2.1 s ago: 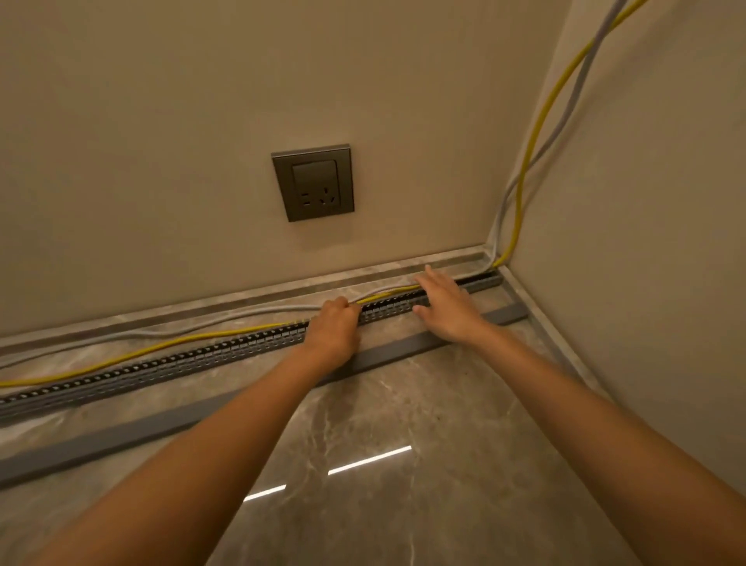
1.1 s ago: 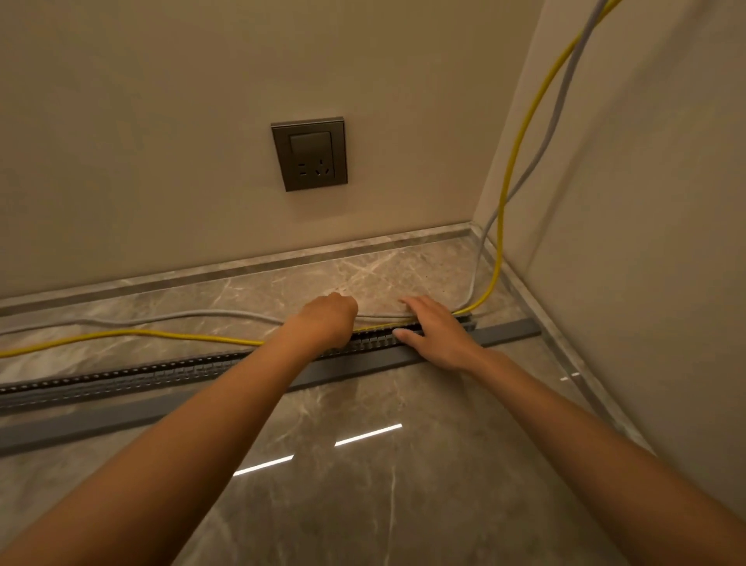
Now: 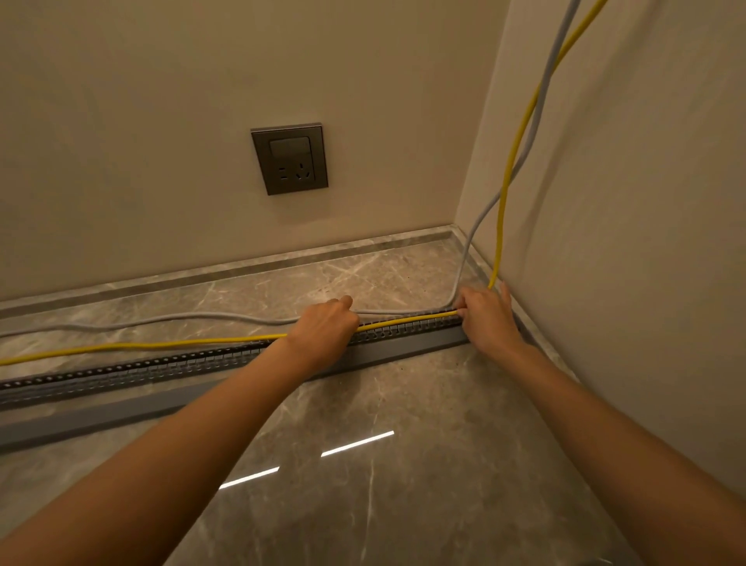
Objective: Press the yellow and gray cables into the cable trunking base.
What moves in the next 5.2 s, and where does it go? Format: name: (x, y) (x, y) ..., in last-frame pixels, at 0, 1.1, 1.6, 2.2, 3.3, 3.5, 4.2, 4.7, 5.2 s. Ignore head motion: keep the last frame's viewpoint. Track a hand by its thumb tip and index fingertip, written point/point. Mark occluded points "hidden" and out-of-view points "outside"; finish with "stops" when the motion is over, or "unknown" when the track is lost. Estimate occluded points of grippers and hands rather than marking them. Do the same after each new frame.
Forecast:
yellow cable: (373, 326) (371, 326) (370, 328) (366, 324) (293, 335) (274, 341) (304, 337) (321, 333) (290, 337)
gray cable: (280, 321) (280, 321) (280, 321) (385, 320) (391, 326) (393, 328) (309, 338) (333, 331) (281, 335)
slotted gray cable trunking base: (192, 365) (197, 361) (202, 361) (209, 359) (210, 364) (206, 368) (205, 365) (177, 370) (126, 381)
left hand: (340, 324)/(348, 316) (349, 322)/(354, 306) (354, 323)/(346, 315) (361, 321)/(342, 311) (362, 319)/(347, 322) (362, 325)/(347, 328) (366, 334)/(370, 328) (314, 318)/(309, 319) (265, 342)/(256, 330)
right hand: (466, 307)/(459, 307) (448, 299)/(447, 299) (442, 295)/(445, 292) (455, 289)/(456, 289) (457, 295)/(463, 277) (460, 294)/(466, 276) (465, 296)/(462, 286) (386, 305)/(382, 301) (312, 334)/(314, 328)

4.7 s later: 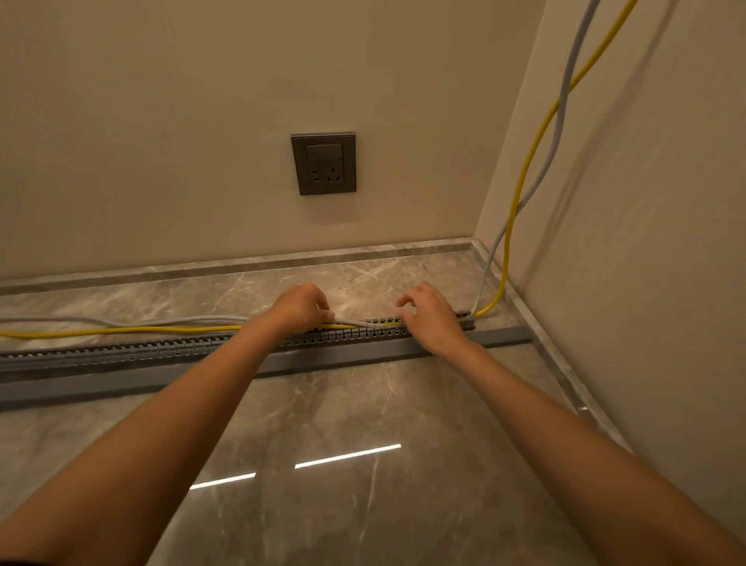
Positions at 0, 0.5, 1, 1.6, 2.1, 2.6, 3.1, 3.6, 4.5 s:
yellow cable: (338, 327) (309, 327) (302, 328) (301, 332) (316, 333) (255, 339) (256, 340) (228, 335) (223, 338)
gray cable: (350, 322) (311, 323) (303, 322) (301, 325) (315, 329) (352, 331) (270, 335) (320, 334) (223, 332)
slotted gray cable trunking base: (204, 347) (158, 351) (161, 354) (156, 353) (165, 351) (183, 352) (190, 352) (196, 349) (184, 350)
left hand: (332, 312)/(327, 313) (285, 330)/(278, 318) (279, 325)/(275, 318) (276, 324)/(277, 324) (297, 326)/(301, 322) (327, 331)/(333, 325) (325, 332)/(328, 325) (288, 325)/(293, 314) (205, 330)/(195, 331)
right hand: (402, 305)/(398, 301) (330, 326)/(331, 322) (328, 327)/(327, 322) (328, 324)/(323, 323) (330, 324)/(326, 327) (377, 338)/(369, 323) (378, 330)/(373, 328) (350, 325)/(340, 319) (234, 342)/(238, 334)

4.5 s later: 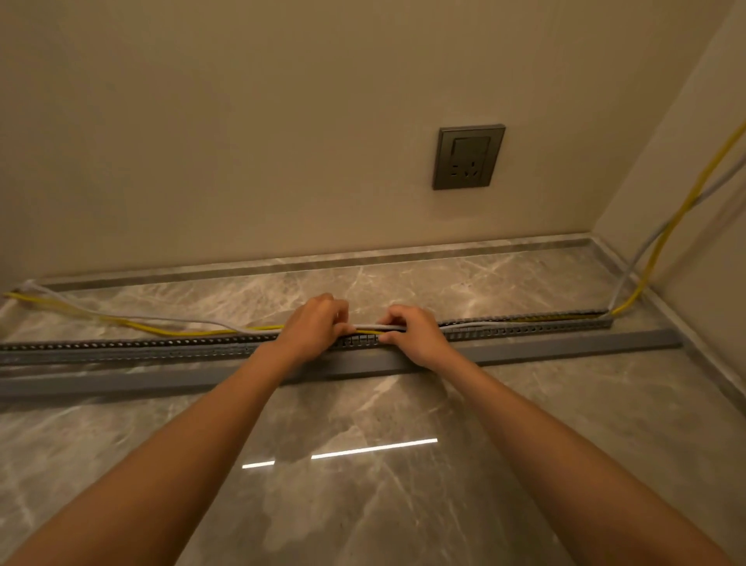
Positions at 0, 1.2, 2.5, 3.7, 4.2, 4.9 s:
yellow cable: (367, 333) (310, 334) (313, 332) (298, 335) (215, 338) (206, 340)
gray cable: (367, 327) (471, 327) (410, 331) (379, 334) (298, 336) (296, 341)
slotted gray cable trunking base: (332, 343) (302, 345) (315, 345) (291, 346) stops
left hand: (352, 324)/(340, 325) (363, 330)/(363, 326) (386, 327)/(388, 323) (280, 339)/(278, 326) (270, 327)/(279, 324) (263, 337)/(274, 333)
right hand: (379, 337)/(379, 329) (404, 345)/(397, 328) (437, 333)/(426, 322) (319, 336)/(315, 329) (324, 336)/(319, 334) (326, 339)/(319, 331)

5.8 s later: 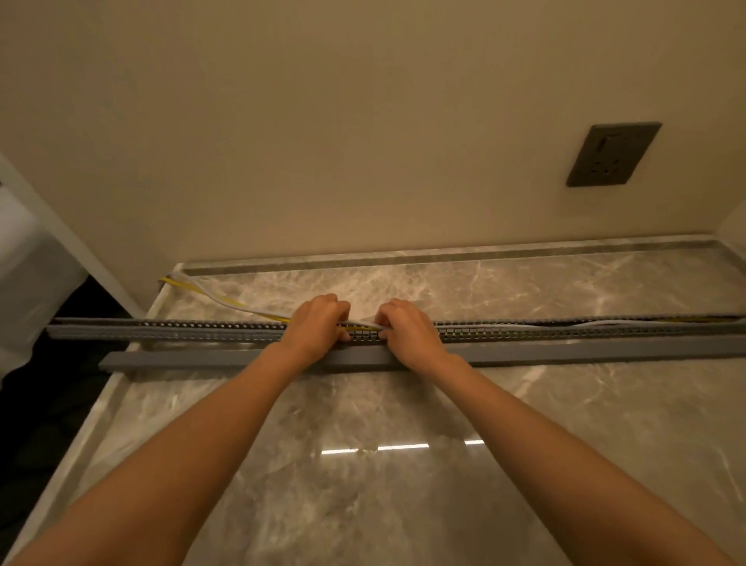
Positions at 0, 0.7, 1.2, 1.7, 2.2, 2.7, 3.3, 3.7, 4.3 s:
yellow cable: (364, 327) (300, 316) (300, 321) (311, 320) (297, 318) (209, 302) (164, 288) (133, 293) (136, 294)
gray cable: (449, 327) (446, 323) (450, 322) (426, 323) (397, 324) (374, 320) (354, 315) (342, 315) (347, 316)
slotted gray cable trunking base: (452, 331) (446, 328) (444, 328) (426, 327) (407, 326) (398, 322) (387, 322) (376, 320) (376, 319)
left hand: (346, 329)/(340, 317) (329, 360)/(335, 347) (345, 323)/(352, 316) (302, 305)/(303, 302) (289, 310)/(269, 306) (262, 303)/(270, 305) (230, 283)/(240, 283) (214, 300)/(196, 302) (205, 301)/(193, 307)
right hand: (385, 326)/(378, 319) (399, 322)/(394, 315) (393, 319)/(387, 315) (377, 324)/(373, 320) (306, 317)/(310, 313) (315, 315)/(312, 311) (283, 310)/(284, 293) (235, 308)/(230, 298) (251, 342)/(241, 331)

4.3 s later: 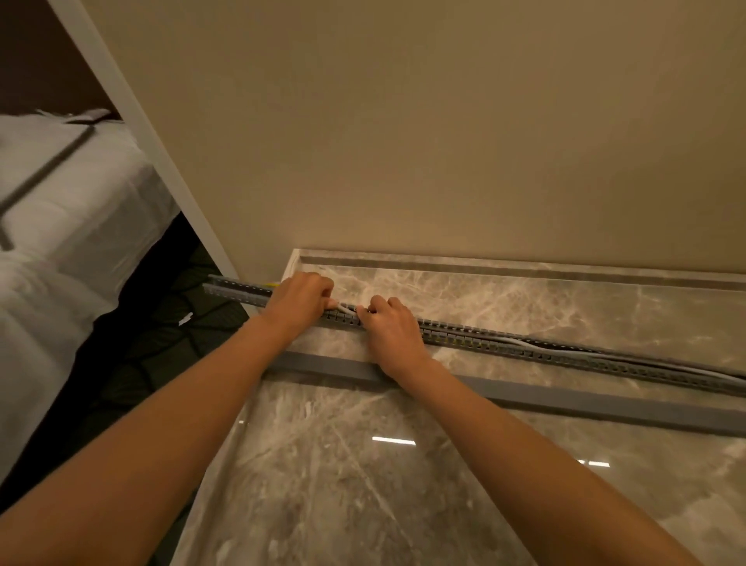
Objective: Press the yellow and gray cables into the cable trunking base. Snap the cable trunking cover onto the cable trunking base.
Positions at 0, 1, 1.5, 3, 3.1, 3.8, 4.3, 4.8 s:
yellow cable: (270, 286) (279, 286) (280, 288) (262, 298) (262, 299) (202, 316) (216, 323) (218, 329)
gray cable: (495, 340) (463, 333) (452, 329) (448, 339) (448, 338) (467, 340) (482, 346) (223, 364)
slotted gray cable trunking base: (536, 350) (454, 337) (449, 334) (433, 341) (433, 342) (442, 343) (459, 345) (472, 353)
left hand: (335, 300)/(322, 304) (257, 251)/(268, 265) (273, 266)/(253, 294) (237, 288)/(250, 296) (236, 293)/(245, 304) (238, 293)/(264, 293) (272, 296)/(255, 310) (294, 380)/(295, 357)
right hand: (382, 351)/(372, 337) (299, 283)/(309, 291) (303, 283)/(310, 296) (295, 300)/(277, 299) (297, 302)/(279, 300) (296, 299)/(294, 297) (329, 307)/(339, 320) (346, 297)/(351, 294)

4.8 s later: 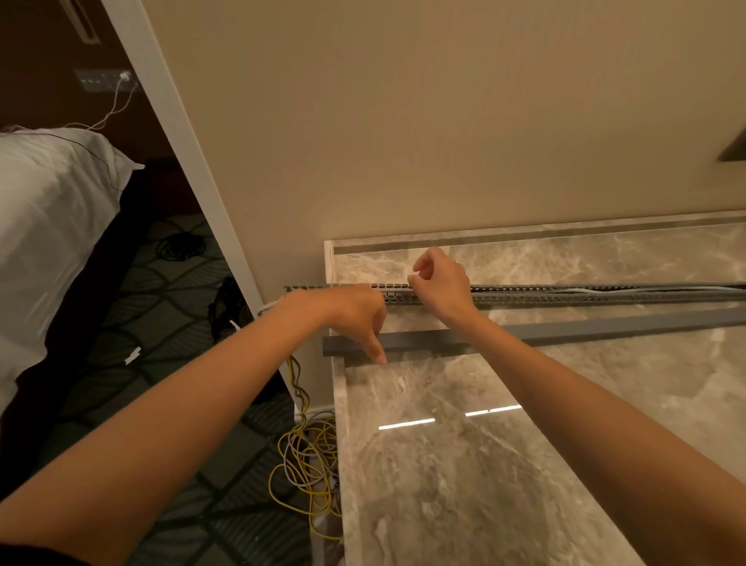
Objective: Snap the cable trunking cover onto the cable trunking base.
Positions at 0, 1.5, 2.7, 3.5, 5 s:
slotted gray cable trunking base: (548, 298) (596, 286) (583, 286) (578, 287) (519, 289)
smooth gray cable trunking cover: (554, 330) (543, 297) (536, 296) (528, 296) (516, 303)
left hand: (390, 357)/(375, 339) (332, 313)/(334, 289) (338, 303)/(332, 287) (322, 304)/(323, 288) (315, 307)/(316, 299)
right hand: (411, 274)/(413, 270) (377, 303)/(398, 292) (364, 296)/(371, 292) (368, 296)/(368, 285) (331, 308)/(342, 311)

